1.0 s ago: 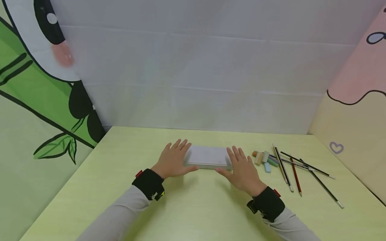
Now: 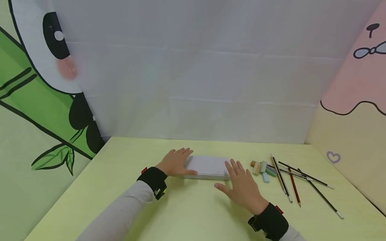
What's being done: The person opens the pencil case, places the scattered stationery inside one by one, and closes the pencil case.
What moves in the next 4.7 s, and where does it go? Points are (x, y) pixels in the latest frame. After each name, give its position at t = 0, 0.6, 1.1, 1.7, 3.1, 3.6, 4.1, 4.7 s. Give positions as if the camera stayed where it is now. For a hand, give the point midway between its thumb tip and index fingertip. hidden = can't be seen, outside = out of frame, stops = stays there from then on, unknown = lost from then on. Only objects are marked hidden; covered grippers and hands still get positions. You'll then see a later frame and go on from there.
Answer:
white plastic pencil case: (207, 167) (207, 167) (206, 167) (206, 167) (207, 154) (211, 154) (221, 160) (224, 163)
left hand: (189, 161) (188, 165) (190, 165) (191, 165) (191, 158) (196, 161) (205, 166) (206, 168)

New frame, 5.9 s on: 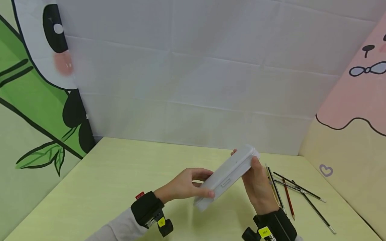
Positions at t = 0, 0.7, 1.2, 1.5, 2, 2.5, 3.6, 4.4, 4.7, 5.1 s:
white plastic pencil case: (227, 177) (227, 179) (228, 182) (229, 184) stops
left hand: (210, 183) (207, 189) (210, 191) (211, 194) (211, 193) (209, 192) unknown
right hand: (239, 153) (237, 152) (236, 153) (237, 153) (237, 154) (237, 154) (250, 155) (256, 155) stops

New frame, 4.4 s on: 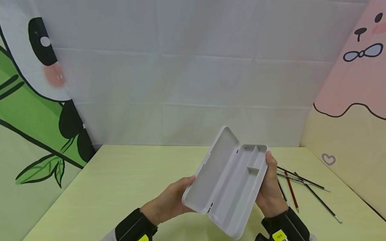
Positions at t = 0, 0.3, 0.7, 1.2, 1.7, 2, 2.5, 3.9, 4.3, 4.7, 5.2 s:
white plastic pencil case: (228, 183) (227, 183) (227, 183) (227, 183) (228, 184) (229, 184) (220, 182) (208, 183) (204, 176) (203, 171) (205, 171)
left hand: (199, 177) (194, 172) (189, 169) (188, 169) (187, 169) (187, 170) (179, 168) (169, 165) (167, 162) (169, 158) (174, 159)

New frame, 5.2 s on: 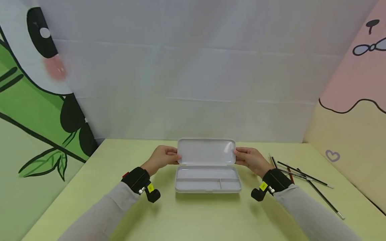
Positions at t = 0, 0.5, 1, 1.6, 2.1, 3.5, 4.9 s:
pale green eraser: hidden hidden hidden hidden (263, 168) (263, 167) (231, 170)
left hand: (176, 155) (177, 157) (176, 157) (173, 161) (172, 169) (173, 175) (173, 177)
right hand: (228, 150) (226, 152) (225, 152) (234, 155) (250, 160) (259, 163) (227, 171)

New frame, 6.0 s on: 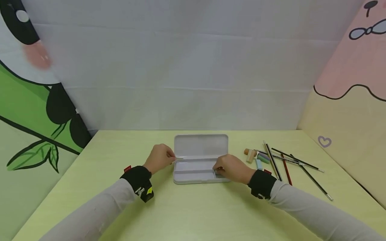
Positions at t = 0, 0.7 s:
left hand: (170, 158) (171, 145)

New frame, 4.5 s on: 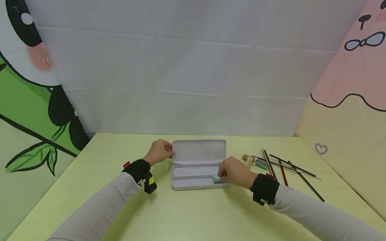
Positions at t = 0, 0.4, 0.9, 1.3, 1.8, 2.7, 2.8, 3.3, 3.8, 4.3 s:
purple-blue eraser: (261, 163) (261, 163) (261, 163) (261, 163) (261, 163) (261, 163) (261, 163) (255, 165) (250, 166) (236, 170)
right hand: (215, 178) (214, 178) (214, 179) (214, 179) (226, 166) (253, 163) (252, 164) (251, 167) (246, 168) (232, 172)

